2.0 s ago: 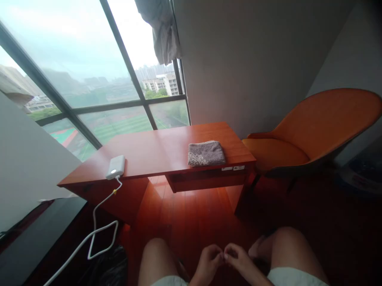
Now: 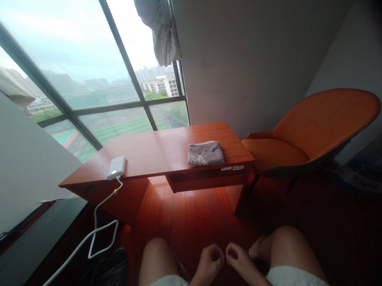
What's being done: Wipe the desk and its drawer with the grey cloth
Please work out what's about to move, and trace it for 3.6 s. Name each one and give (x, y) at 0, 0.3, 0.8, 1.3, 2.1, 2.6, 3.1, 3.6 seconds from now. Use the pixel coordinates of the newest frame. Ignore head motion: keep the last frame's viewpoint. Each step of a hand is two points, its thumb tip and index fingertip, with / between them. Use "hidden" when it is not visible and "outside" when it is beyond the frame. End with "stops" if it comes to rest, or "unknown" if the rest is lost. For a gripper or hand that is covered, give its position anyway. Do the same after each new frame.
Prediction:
red-brown wooden desk drawer: (208, 182) (208, 182) (208, 182) (208, 182) (208, 182) (208, 182) (208, 182) (211, 191)
left hand: (221, 262)/(224, 260) (220, 262)/(222, 259) (222, 262)/(225, 261) (222, 263)/(225, 262) (215, 168)/(214, 151) stops
right hand: (229, 258)/(228, 258) (231, 260)/(228, 258) (230, 261)/(227, 260) (230, 260)/(227, 259) (227, 255)/(224, 259) (223, 234)/(221, 232) unknown

